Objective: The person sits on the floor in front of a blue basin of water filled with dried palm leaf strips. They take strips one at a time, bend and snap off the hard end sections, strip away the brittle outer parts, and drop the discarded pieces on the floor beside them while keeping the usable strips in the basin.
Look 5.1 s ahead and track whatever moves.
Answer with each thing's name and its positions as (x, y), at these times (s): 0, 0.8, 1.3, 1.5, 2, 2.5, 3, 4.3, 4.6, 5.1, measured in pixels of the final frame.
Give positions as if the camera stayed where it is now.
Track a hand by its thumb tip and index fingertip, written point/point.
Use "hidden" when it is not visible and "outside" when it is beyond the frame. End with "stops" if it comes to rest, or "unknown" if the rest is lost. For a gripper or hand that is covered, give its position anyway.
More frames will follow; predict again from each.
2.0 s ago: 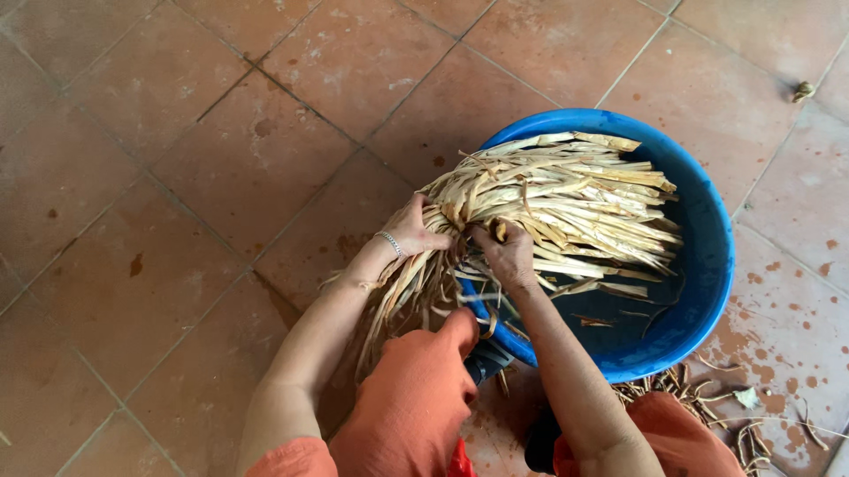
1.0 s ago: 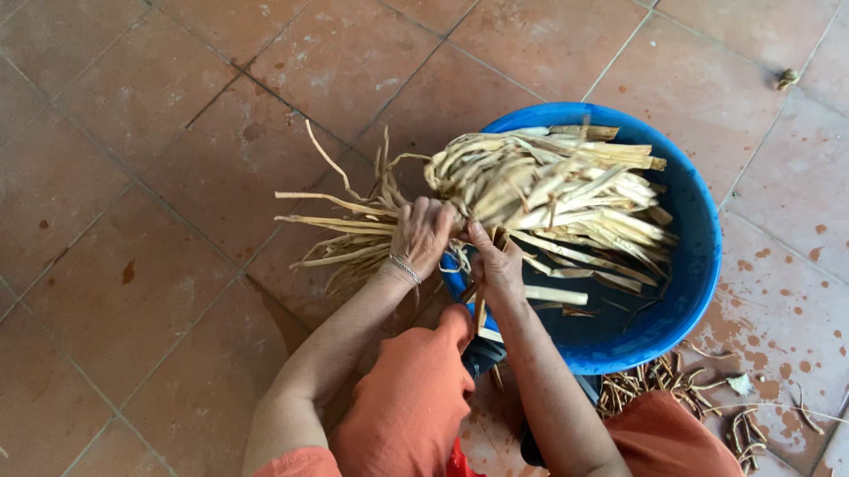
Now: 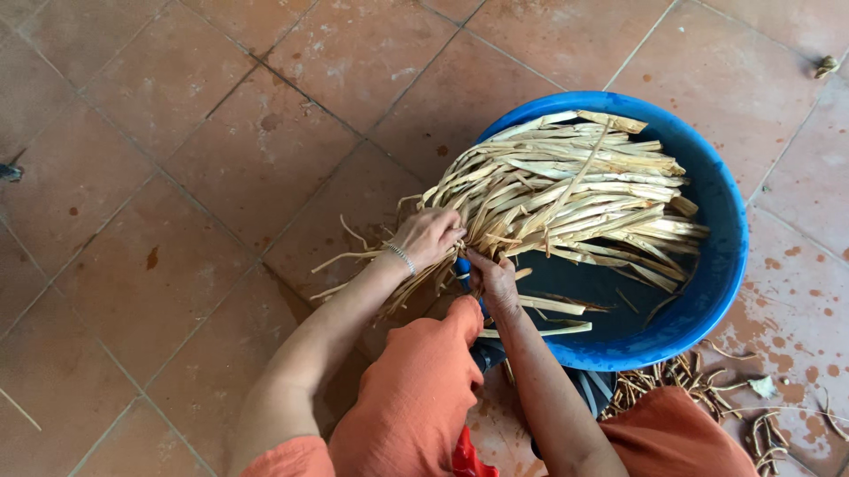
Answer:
small bunch of palm strips: (511, 294) (516, 297) (513, 309) (513, 310) (517, 306) (515, 320) (497, 278) (478, 259) (470, 258) (478, 259)
left hand: (461, 230)/(452, 226) (431, 224)/(420, 213) (440, 251)/(441, 248) (436, 259)/(442, 256) (456, 246)/(452, 247) (440, 254)/(433, 229) (439, 243)/(426, 230) (455, 246)/(441, 238) (455, 250)/(442, 238) (448, 242)/(433, 233)
right hand: (470, 251)/(470, 256) (479, 249)/(482, 254) (469, 258)/(473, 257) (468, 262)/(473, 259) (468, 259)/(472, 257) (468, 281)/(470, 276) (451, 266)/(452, 252) (457, 263)/(464, 252) (459, 256)/(468, 253) (464, 255)/(473, 245)

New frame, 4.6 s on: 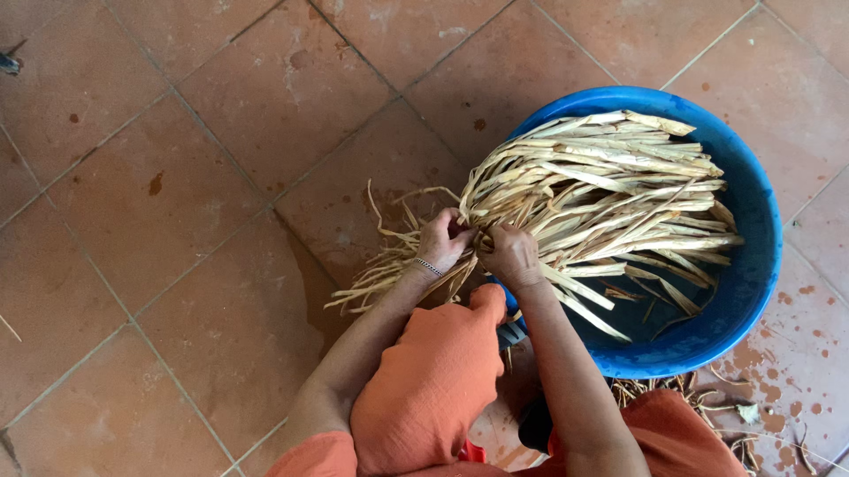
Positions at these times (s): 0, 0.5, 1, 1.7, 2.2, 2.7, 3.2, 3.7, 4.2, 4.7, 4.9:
large bundle of dried palm strips: (576, 195) (576, 196) (570, 197) (561, 202) stops
small bunch of palm strips: (491, 242) (499, 244) (487, 243) (471, 245) (466, 235) (464, 233) (466, 235) (464, 238) (466, 245) (476, 243) (473, 242)
left hand: (477, 231)/(465, 217) (471, 222)/(456, 210) (451, 238)/(438, 218) (423, 211)/(408, 198) (339, 166)/(306, 164) (426, 223)/(451, 202) (407, 239)/(396, 244) (406, 212)/(396, 211) (359, 200)/(380, 194) (433, 229)/(447, 219) (421, 226)/(433, 222)
right hand: (480, 239)/(489, 236) (485, 238)/(497, 230) (475, 240)/(486, 228) (447, 253)/(458, 231) (447, 235)/(453, 226) (444, 238)/(449, 226) (452, 247)/(457, 222) (445, 250)/(457, 232) (449, 252)/(454, 239) (455, 245)/(459, 235) (449, 250)/(456, 239)

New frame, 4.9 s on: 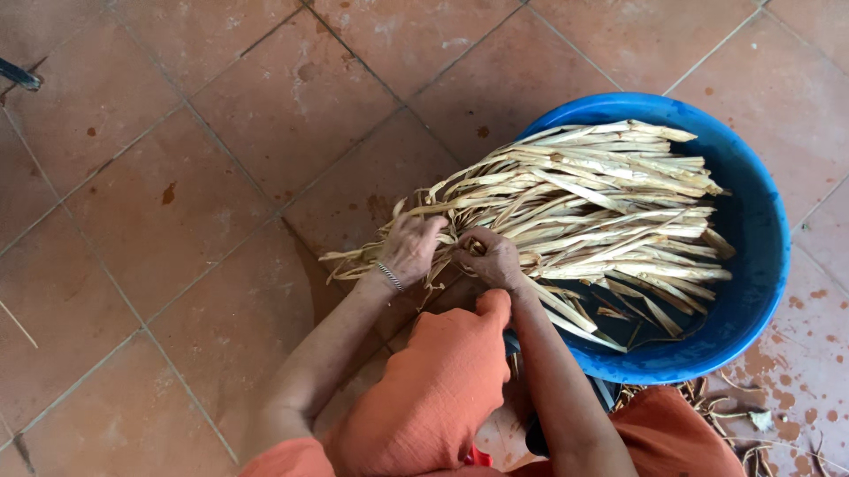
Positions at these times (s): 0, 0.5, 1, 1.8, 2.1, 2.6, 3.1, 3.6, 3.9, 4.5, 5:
large bundle of dried palm strips: (564, 208) (564, 209) (550, 215) (550, 186) (566, 177) (569, 186) stops
small bunch of palm strips: (478, 246) (470, 256) (473, 279) outside outside (684, 332) (676, 308) (752, 298) (702, 316) (801, 346) (816, 433)
left hand: (426, 232)/(438, 227) (444, 246)/(439, 255) (407, 194)/(402, 196) (513, 233)/(541, 210) (503, 251)/(532, 198) (577, 220)/(579, 218) (635, 264)/(631, 259) (827, 237)/(828, 229) (812, 273)/(804, 268) (733, 365)/(719, 358) (690, 428)/(679, 418)
right hand: (454, 255)/(461, 244) (455, 264)/(454, 256) (471, 285)/(453, 279) outside outside (768, 297)/(764, 304) (725, 264)/(713, 264) outside/(848, 218) outside/(846, 252) outside outside

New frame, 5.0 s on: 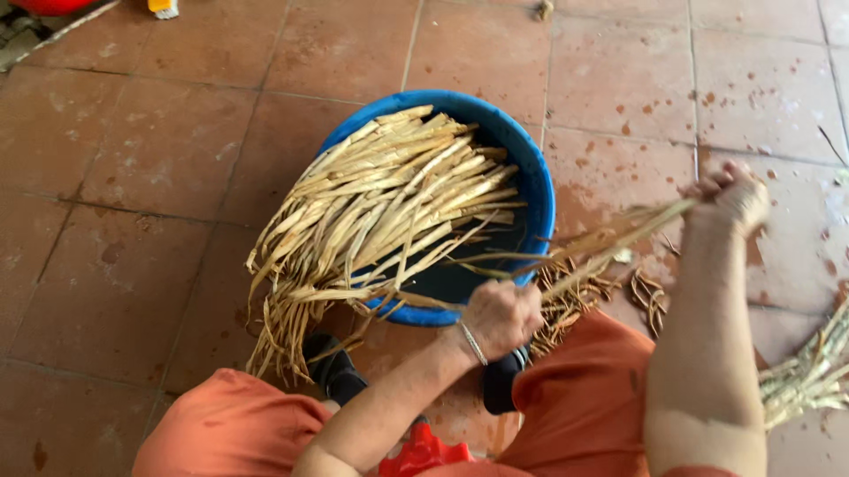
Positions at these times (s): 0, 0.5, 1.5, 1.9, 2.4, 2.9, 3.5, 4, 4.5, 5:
small bunch of palm strips: (617, 241) (646, 270) (517, 278) (522, 270) (506, 276) (512, 244) (461, 192) (451, 207) (428, 195) (434, 201)
left hand: (537, 304)/(527, 302) (469, 350)/(463, 350) (445, 264)/(444, 269) (413, 279)/(412, 280) (421, 243)/(420, 240) (468, 245)/(462, 231) (412, 184)/(425, 164) (416, 220)/(414, 228) (380, 196)/(380, 190) (405, 218)/(410, 202)
right hand: (746, 163)/(738, 164) (805, 208)/(795, 207) (511, 212)/(515, 218) (536, 192)/(537, 200) (510, 214)/(501, 226) (504, 203)/(505, 204) (474, 206)/(468, 180) (460, 192)/(451, 179) (444, 203)/(426, 183) (437, 201)/(430, 183)

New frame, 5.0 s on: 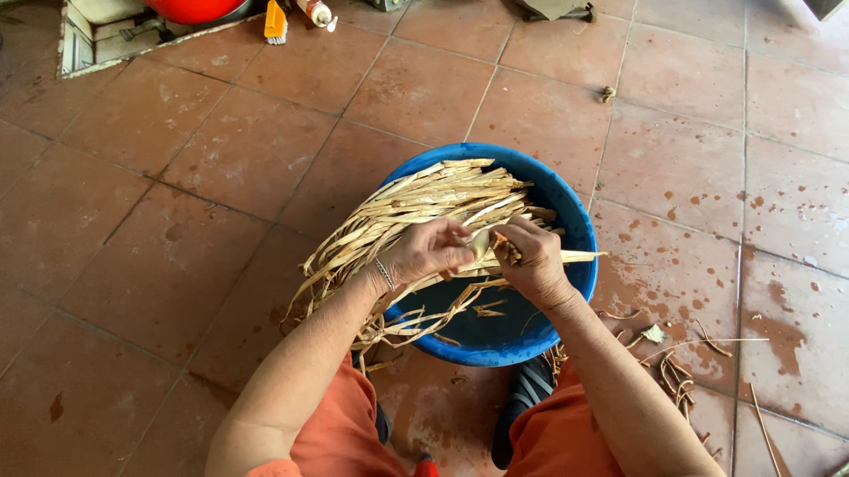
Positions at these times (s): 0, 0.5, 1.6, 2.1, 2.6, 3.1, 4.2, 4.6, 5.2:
small bunch of palm strips: (494, 245) (496, 254) (547, 238) (492, 224) (493, 227) (485, 225) (484, 242) (481, 235) (534, 238)
left hand: (464, 255)/(469, 241) (483, 256)/(486, 232) (445, 235)/(448, 229) (442, 214)/(448, 208) (448, 243)/(446, 251) (442, 222)/(441, 214) (468, 240)/(466, 230) (459, 226)/(457, 224) (467, 257)/(478, 236)
right hand: (496, 246)/(494, 228) (488, 255)/(489, 231) (574, 179)/(574, 190) (495, 232)/(490, 209) (496, 225)/(495, 209) (482, 229)/(487, 214) (479, 245)/(471, 226) (479, 228)/(476, 211) (552, 183)/(544, 180)

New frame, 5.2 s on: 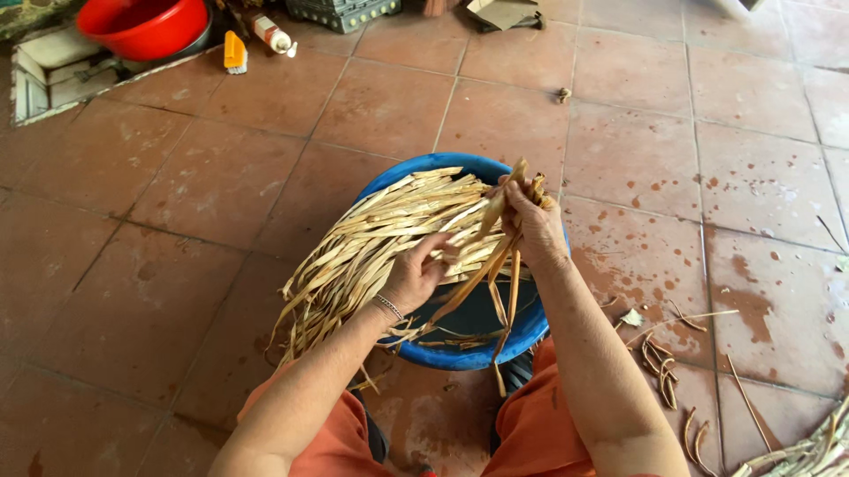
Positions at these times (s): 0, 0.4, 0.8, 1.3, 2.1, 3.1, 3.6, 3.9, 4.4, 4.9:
small bunch of palm strips: (504, 238) (557, 243) (512, 309) (500, 313) (562, 236) (628, 271) (657, 300) (649, 298) (585, 254) (544, 259)
left hand: (444, 263)/(451, 243) (442, 285)/(435, 287) (464, 335)/(471, 315) (469, 327)/(470, 321) (557, 218)/(553, 222) (580, 297)/(573, 303) (507, 349)/(501, 349) (450, 339)/(451, 336) (439, 273)/(436, 269) (490, 263)/(495, 269)
right hand: (515, 184)/(508, 182) (605, 180)/(609, 182) (517, 267)/(519, 263) (502, 270)/(503, 273) (595, 165)/(587, 170) (707, 212)/(706, 212) (792, 243)/(778, 246) (777, 225)/(760, 230) (631, 181)/(633, 189) (521, 214)/(520, 219)

